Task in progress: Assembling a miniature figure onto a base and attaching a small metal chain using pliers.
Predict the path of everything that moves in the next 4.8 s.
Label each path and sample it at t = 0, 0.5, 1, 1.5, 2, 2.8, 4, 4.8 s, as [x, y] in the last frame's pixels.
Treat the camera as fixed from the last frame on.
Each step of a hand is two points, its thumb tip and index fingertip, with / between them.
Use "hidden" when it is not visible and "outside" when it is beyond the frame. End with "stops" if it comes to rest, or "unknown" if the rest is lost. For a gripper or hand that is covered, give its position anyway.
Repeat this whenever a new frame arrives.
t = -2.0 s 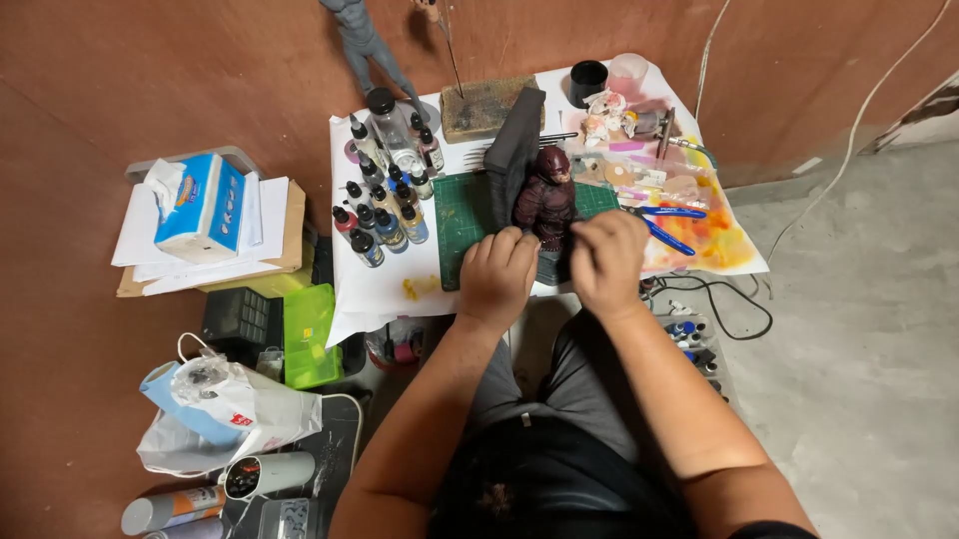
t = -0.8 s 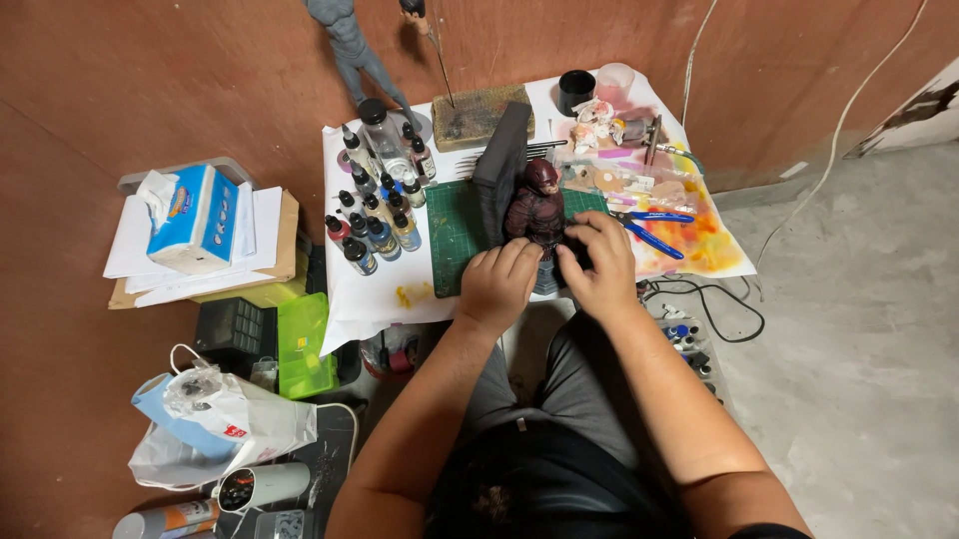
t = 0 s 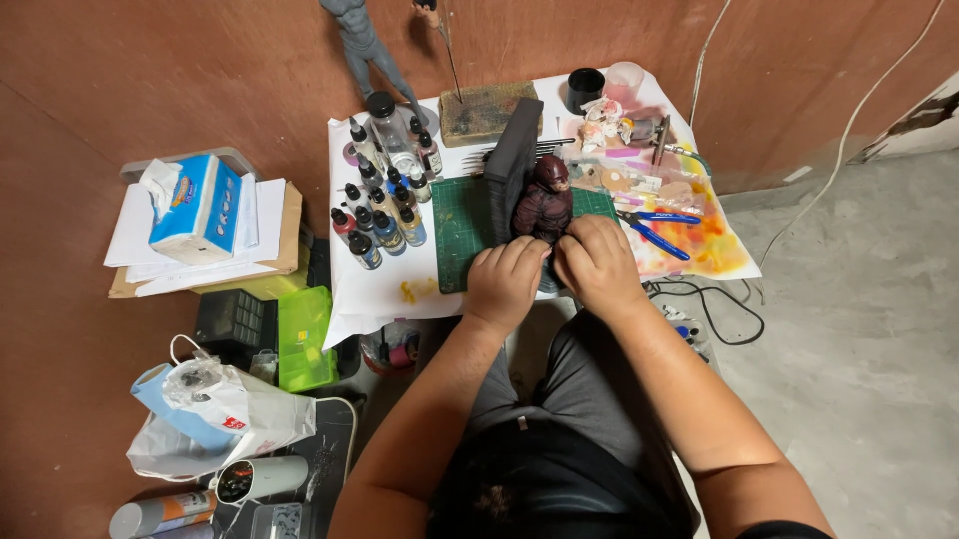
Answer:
small metal chain: hidden hidden hidden [552, 240] [555, 244] [544, 246] [512, 244] [515, 236]
left hand: [545, 252]/[544, 243] [541, 251]/[546, 243] [539, 247]/[543, 239] [538, 248]/[544, 241] [540, 241]/[542, 241] [524, 256]/[535, 233] [492, 246]/[482, 218] [504, 235]/[495, 207]
right hand: [553, 245]/[560, 240] [561, 241]/[570, 233] [564, 242]/[570, 234] [567, 236]/[573, 232] [570, 240]/[578, 224] [557, 242]/[580, 201] stops

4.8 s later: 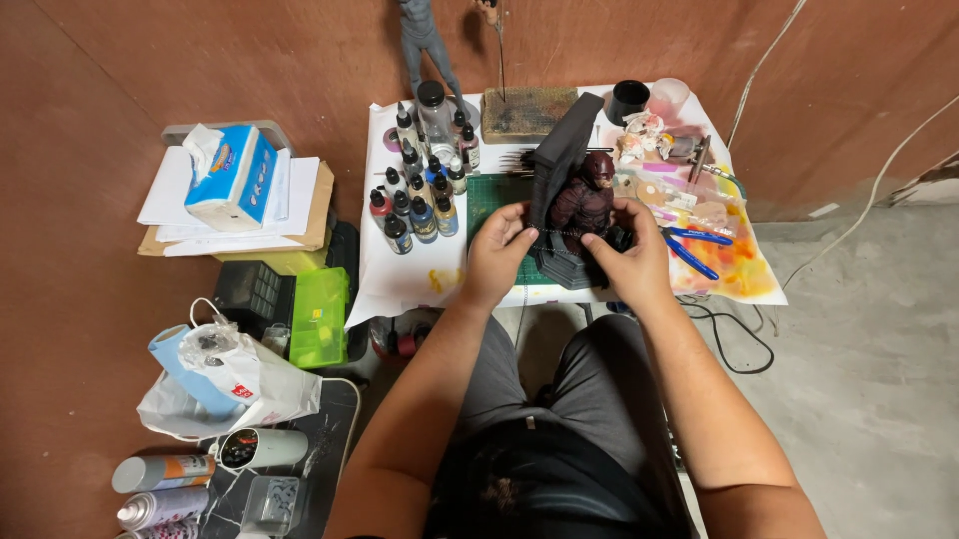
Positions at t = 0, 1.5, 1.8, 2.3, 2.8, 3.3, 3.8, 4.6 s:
small metal chain: [551, 235] [576, 238] [577, 238] [576, 238] [577, 237] [502, 251] [522, 226] [526, 235]
left hand: [541, 232]/[534, 204] [533, 226]/[533, 215] [530, 220]/[530, 225] [525, 218]/[527, 230] [524, 207]/[531, 199] [518, 184]/[523, 184] [508, 172]/[516, 172] [533, 159]/[539, 161]
right hand: [586, 239]/[615, 203] [603, 219]/[603, 192] [604, 220]/[603, 194] [603, 219]/[602, 192] stops

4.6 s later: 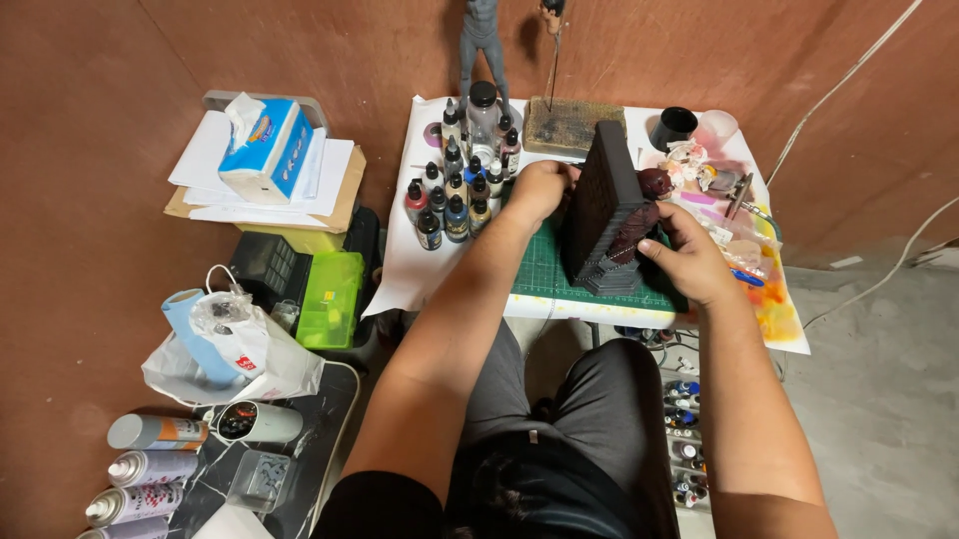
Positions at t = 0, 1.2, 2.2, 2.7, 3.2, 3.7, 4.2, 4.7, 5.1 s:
dark red figure on gray wall base: [617, 216] [616, 216] [608, 214] [608, 214] [608, 214] [608, 214] [608, 214] [556, 172] [556, 152]
small metal chain: [556, 247] [618, 255] [615, 257] [550, 261] [541, 255] [543, 247] [540, 243] [557, 228] [538, 214]
left hand: [572, 172]/[579, 175] [568, 175]/[578, 170] [562, 162]/[569, 162] [559, 151]/[576, 150] [543, 153]/[563, 153] [557, 162]/[560, 172] [546, 147]/[554, 151] [496, 131]/[504, 130] [499, 123]/[500, 127]
right hand: [638, 248]/[642, 208] [645, 249]/[646, 211] [649, 249]/[650, 217] [599, 318]/[596, 310] [576, 328]/[571, 322] [590, 323]/[585, 317] [612, 302]/[610, 289] [573, 229]/[560, 211] [564, 217]/[551, 212]

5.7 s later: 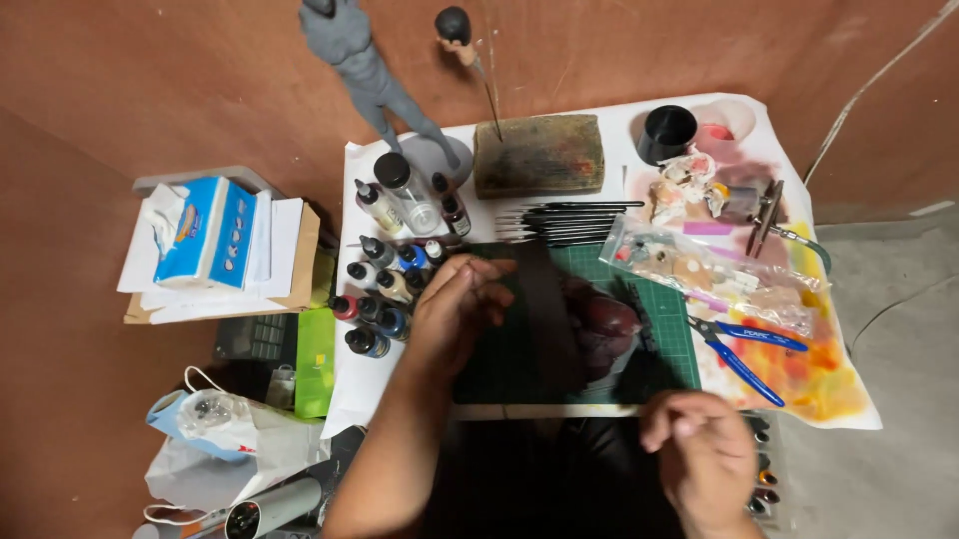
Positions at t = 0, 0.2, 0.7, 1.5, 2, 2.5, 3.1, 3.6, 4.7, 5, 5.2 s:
small metal chain: hidden hidden hidden hidden [490, 365] [537, 365] [592, 364] [594, 359] stops
left hand: [473, 267]/[486, 273] [487, 270]/[499, 276] [485, 284]/[500, 285] [474, 292]/[497, 291] [486, 288]/[508, 287] [522, 241]/[543, 247] [563, 239]/[583, 234] [572, 262]/[583, 248] [571, 256]/[590, 266] [571, 253]/[585, 269] [570, 271]/[583, 279]
right hand: [682, 422]/[675, 406] [723, 370]/[725, 354] [600, 254]/[590, 246] [540, 283]/[525, 259] [576, 296]/[560, 268] [591, 293]/[583, 272] [618, 328]/[607, 288] [629, 333]/[616, 295] [648, 339]/[637, 294] [642, 341]/[633, 297] [637, 341]/[630, 297]

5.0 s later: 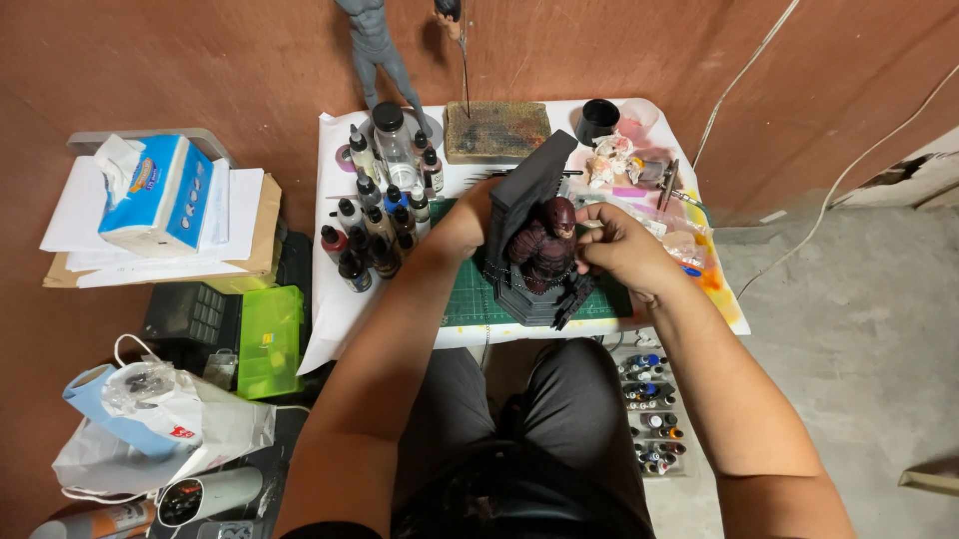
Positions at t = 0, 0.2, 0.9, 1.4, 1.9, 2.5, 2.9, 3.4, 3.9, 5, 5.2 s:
small metal chain: [547, 269] [546, 268] [546, 268] [543, 267] [531, 275] [547, 271] [547, 272] [550, 270] [549, 270] [530, 278] [526, 281]
left hand: [525, 186]/[536, 204] [524, 197]/[535, 210] [526, 209]/[526, 203] [511, 213]/[515, 201] [484, 274]/[482, 277] [523, 284]/[525, 274] [527, 288]/[525, 282] [529, 290]/[526, 283] [526, 294]/[529, 284] [448, 255]/[455, 249] [470, 244]/[475, 242]
right hand: [583, 253]/[574, 220] [579, 252]/[572, 220] [581, 245]/[575, 218] [582, 245]/[577, 218] [579, 247]/[575, 222] [579, 248]/[575, 221] [579, 246]/[573, 220] [581, 247]/[570, 222] [576, 250]/[566, 228] [561, 280]/[572, 270] [560, 281]/[570, 272]

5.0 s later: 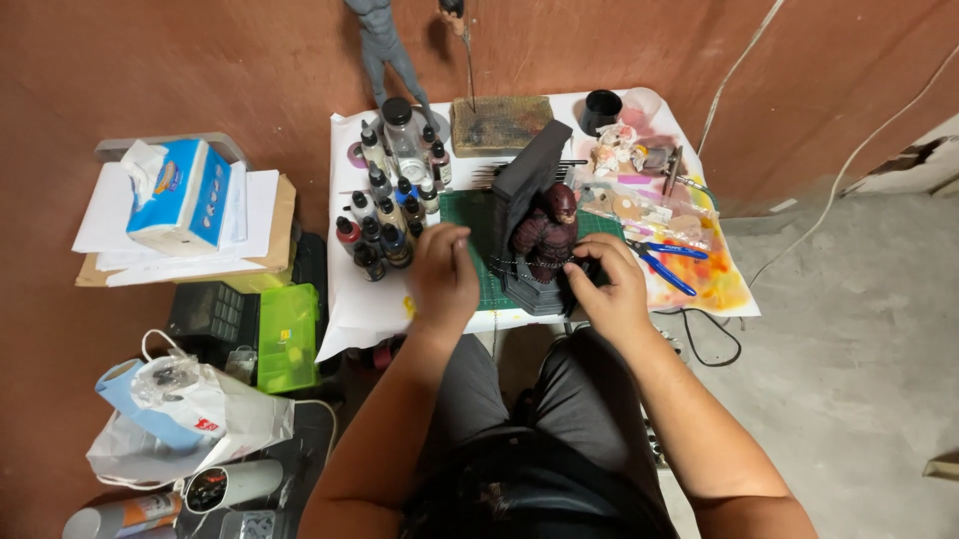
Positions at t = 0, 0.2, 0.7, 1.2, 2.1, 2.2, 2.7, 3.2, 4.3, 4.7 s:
left hand: [458, 241]/[464, 236] [479, 231]/[484, 230] [504, 212]/[512, 209] [474, 236]/[481, 232] [533, 271]/[534, 261] [532, 271]/[534, 263] [538, 271]/[536, 260] [484, 256]/[486, 252] [521, 199]/[527, 193] [515, 191]/[515, 198]
right hand: [568, 264]/[578, 254] [567, 265]/[577, 255] [591, 224]/[579, 217] [581, 216]/[574, 210] [572, 219]/[569, 206] [570, 218]/[567, 205] [575, 222]/[575, 204] [578, 210]/[582, 197] [554, 191]/[549, 176] [552, 190]/[548, 174]

